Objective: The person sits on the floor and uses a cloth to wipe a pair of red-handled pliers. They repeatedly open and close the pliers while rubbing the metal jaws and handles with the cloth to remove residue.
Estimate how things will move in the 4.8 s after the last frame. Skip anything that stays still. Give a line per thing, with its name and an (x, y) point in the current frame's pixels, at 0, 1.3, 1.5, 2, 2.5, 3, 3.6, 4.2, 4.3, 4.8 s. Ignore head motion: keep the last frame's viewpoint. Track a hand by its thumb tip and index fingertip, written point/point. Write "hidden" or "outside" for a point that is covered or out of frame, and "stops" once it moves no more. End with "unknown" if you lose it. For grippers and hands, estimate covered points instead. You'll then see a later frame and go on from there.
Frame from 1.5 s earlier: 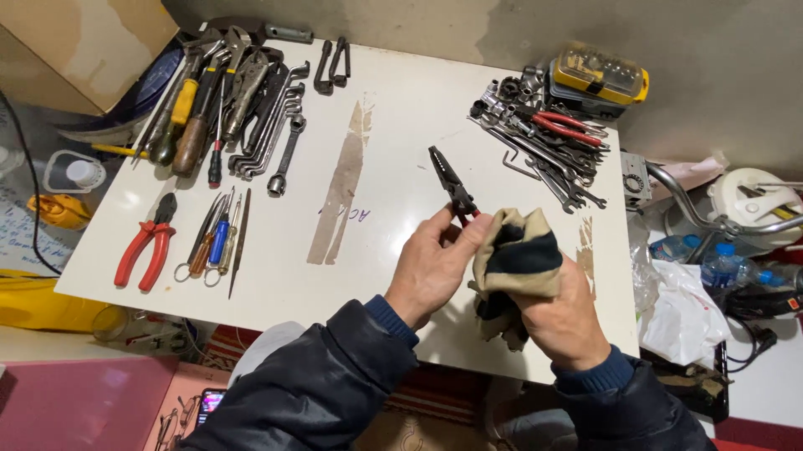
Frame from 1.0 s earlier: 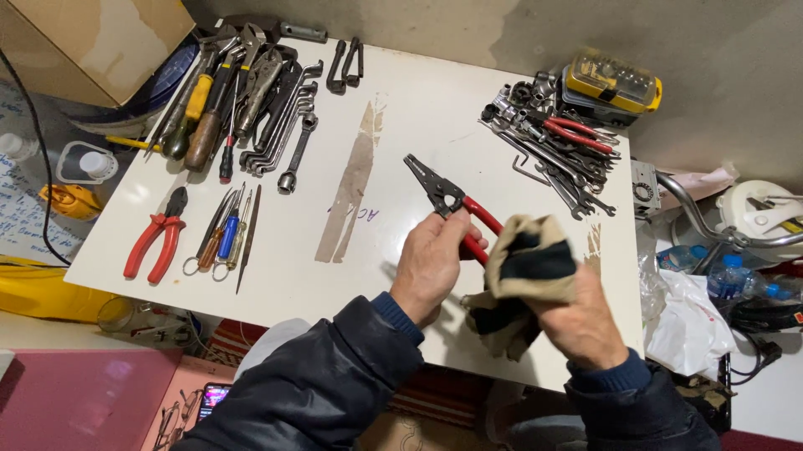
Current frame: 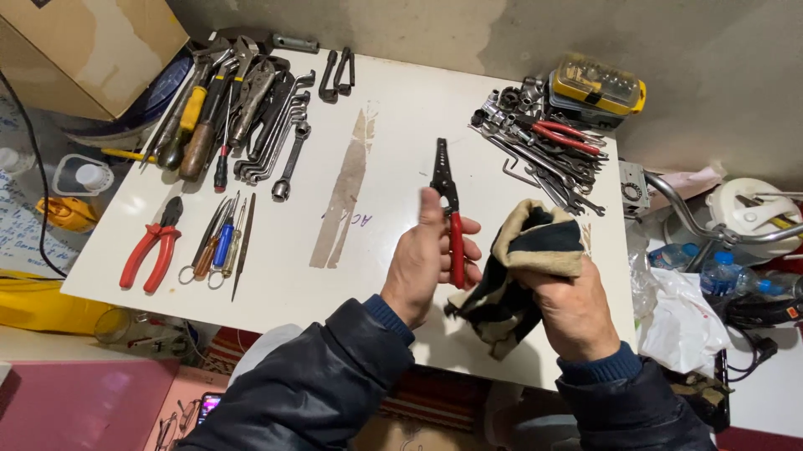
red-handled wire stripper pliers: (448, 205) (491, 242) (496, 258) (508, 265) (508, 265) (512, 269) (507, 281) (495, 272) (493, 270) (489, 275)
beige and black cloth: (527, 261) (573, 232) (537, 242) (556, 233) (587, 233) (560, 232) (550, 247) (524, 257) (520, 254) (505, 249)
left hand: (428, 191)/(477, 232) (502, 259)/(497, 279) (510, 282)/(494, 298) (515, 286)/(520, 306) (511, 284)/(522, 296) (516, 292)/(522, 309) (513, 305)/(519, 316) (501, 291)/(507, 300) (499, 287)/(504, 296) (483, 291)/(504, 291)
right hand: (506, 269)/(507, 263) (552, 227)/(539, 227) (507, 253)/(500, 256) (541, 236)/(547, 231) (555, 226)/(561, 218) (531, 242)/(534, 240) (520, 253)/(531, 229) (494, 274)/(521, 244) (493, 266)/(515, 246) (483, 261)/(517, 234)

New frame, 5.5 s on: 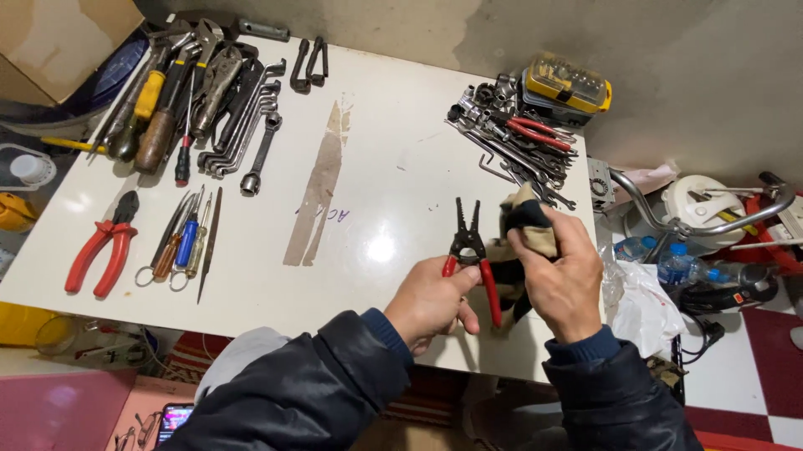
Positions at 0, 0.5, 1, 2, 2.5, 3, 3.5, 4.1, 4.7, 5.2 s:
red-handled wire stripper pliers: (468, 249) (478, 252) (470, 249) (477, 256) (473, 262) (475, 262) (472, 270) (480, 268) (496, 274) (501, 268)
beige and black cloth: (523, 234) (513, 241) (521, 233) (511, 237) (490, 242) (496, 238) (487, 245) (501, 253) (521, 252) (533, 241)
left hand: (477, 270)/(483, 285) (485, 277)/(488, 289) (476, 272)/(485, 284) (479, 278)/(486, 286) (480, 278)/(488, 287) (481, 279)/(487, 289) (476, 280)/(486, 283) (491, 279)/(488, 291) (506, 286)/(501, 303) (528, 322)/(482, 268)
right hand: (513, 239)/(529, 213) (502, 247)/(507, 225) (513, 237)/(518, 212) (503, 246)/(510, 223) (482, 253)/(487, 232) (493, 250)/(494, 227) (482, 259)/(482, 233) (495, 265)/(510, 239) (508, 266)/(522, 240) (515, 238)/(529, 234)

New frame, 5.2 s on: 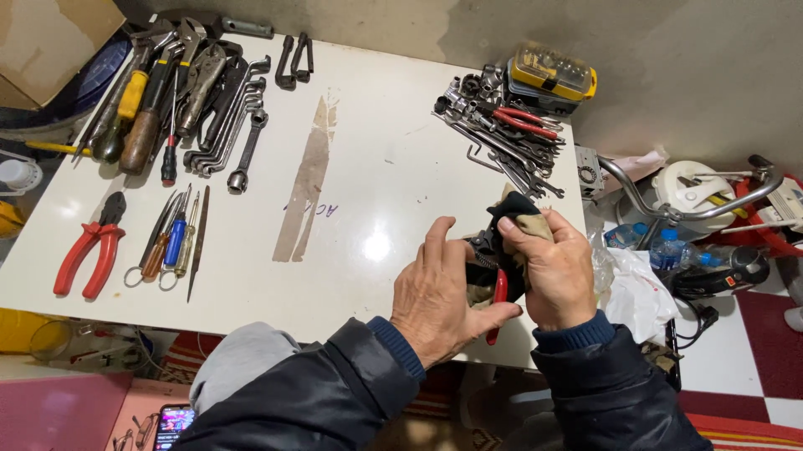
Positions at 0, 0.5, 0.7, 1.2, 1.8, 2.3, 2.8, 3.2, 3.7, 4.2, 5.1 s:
red-handled wire stripper pliers: (486, 256) (471, 253) (460, 246) (473, 234) (467, 241) (469, 243) (475, 245) (477, 243) (476, 246) (468, 257) (470, 255)
beige and black cloth: (517, 228) (502, 231) (508, 232) (502, 226) (490, 230) (492, 230) (505, 223) (528, 219) (498, 234) (479, 236) (480, 231)
left hand: (512, 307)/(465, 255) (490, 305)/(474, 304) (482, 280)/(470, 286) (489, 302)/(482, 275) (464, 296)/(480, 276) (467, 306)/(484, 281) (463, 308)/(482, 285) (465, 308)/(485, 282) (468, 306)/(488, 282) (467, 301)/(482, 282) (469, 303)/(483, 287)
right hand: (499, 225)/(513, 221) (485, 227)/(499, 217) (503, 209)/(510, 202) (489, 229)/(499, 199) (473, 233)/(478, 213) (481, 231)/(487, 208) (491, 223)/(496, 203) (516, 218)/(522, 196) (491, 239)/(494, 212) (476, 245)/(470, 222) (474, 237)/(477, 215)

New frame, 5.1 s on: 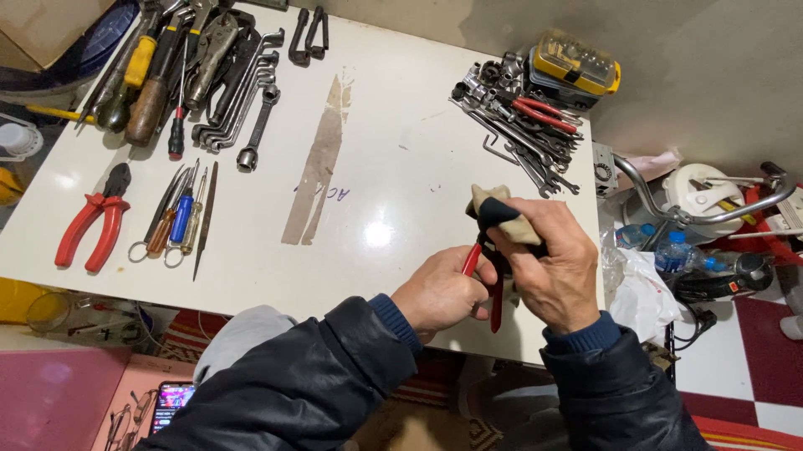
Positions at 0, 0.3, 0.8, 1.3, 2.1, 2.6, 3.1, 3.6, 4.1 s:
beige and black cloth: (503, 222) (494, 231) (501, 224) (500, 228) (496, 237) (508, 247) (500, 232) (484, 230) (501, 235)
right hand: (496, 228)/(501, 205) (491, 238)/(491, 218) (497, 232)/(498, 211) (488, 235)/(501, 212) (490, 249)/(496, 227) (513, 256)/(503, 239) (496, 241)/(493, 223) (487, 236)/(480, 218) (500, 242)/(498, 223)

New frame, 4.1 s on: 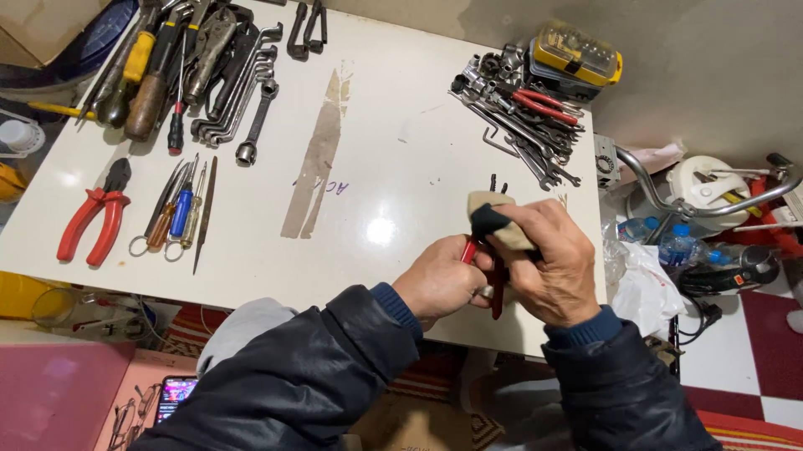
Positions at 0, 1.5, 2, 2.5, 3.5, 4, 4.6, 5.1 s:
red-handled wire stripper pliers: (484, 244) (479, 223) (470, 221) (482, 240) (482, 236) (503, 241) (495, 255) (491, 235)
beige and black cloth: (499, 225) (509, 238) (500, 242) (509, 215) (534, 216) (546, 221) (530, 226) (534, 223)
left hand: (488, 285)/(497, 269) (478, 273)/(486, 257) (469, 272)/(478, 259) (468, 281)/(482, 285) (473, 279)/(485, 276) (491, 288)/(501, 272) (545, 315)/(466, 237) (505, 288)/(489, 247)
right hand: (498, 233)/(496, 214) (504, 234)/(501, 220) (505, 238)/(497, 219) (507, 218)/(501, 194) (548, 200)/(549, 191) (534, 217)/(551, 199) (517, 221)/(536, 209) (529, 208)/(534, 202)

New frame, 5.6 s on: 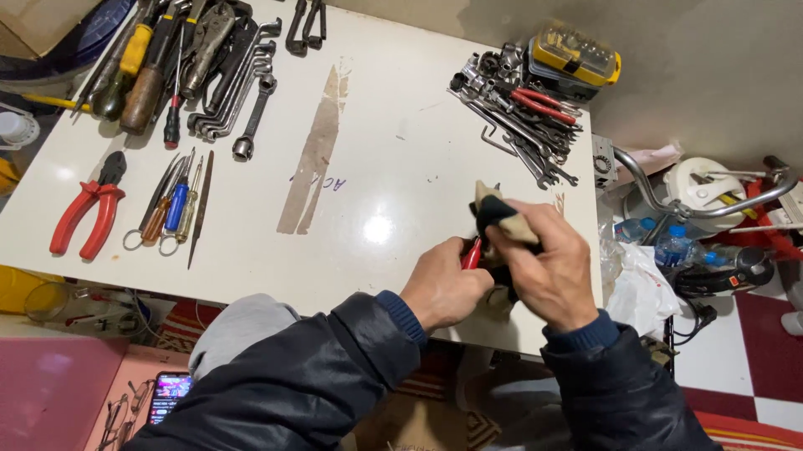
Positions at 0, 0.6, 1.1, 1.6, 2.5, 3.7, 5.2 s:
beige and black cloth: (504, 225) (541, 220) (508, 230) (510, 234) (520, 234) (527, 228) (538, 227)
left hand: (487, 285)/(484, 267) (491, 291)/(492, 267) (475, 267)/(475, 277) (472, 272)/(465, 281) (478, 276)/(467, 281) (489, 268)/(493, 273) (485, 276)/(484, 287)
right hand: (493, 226)/(503, 198) (534, 210)/(552, 185) (505, 238)/(507, 206) (506, 240)/(506, 207) (513, 227)/(517, 201) (518, 227)/(525, 199) (538, 220)/(542, 189)

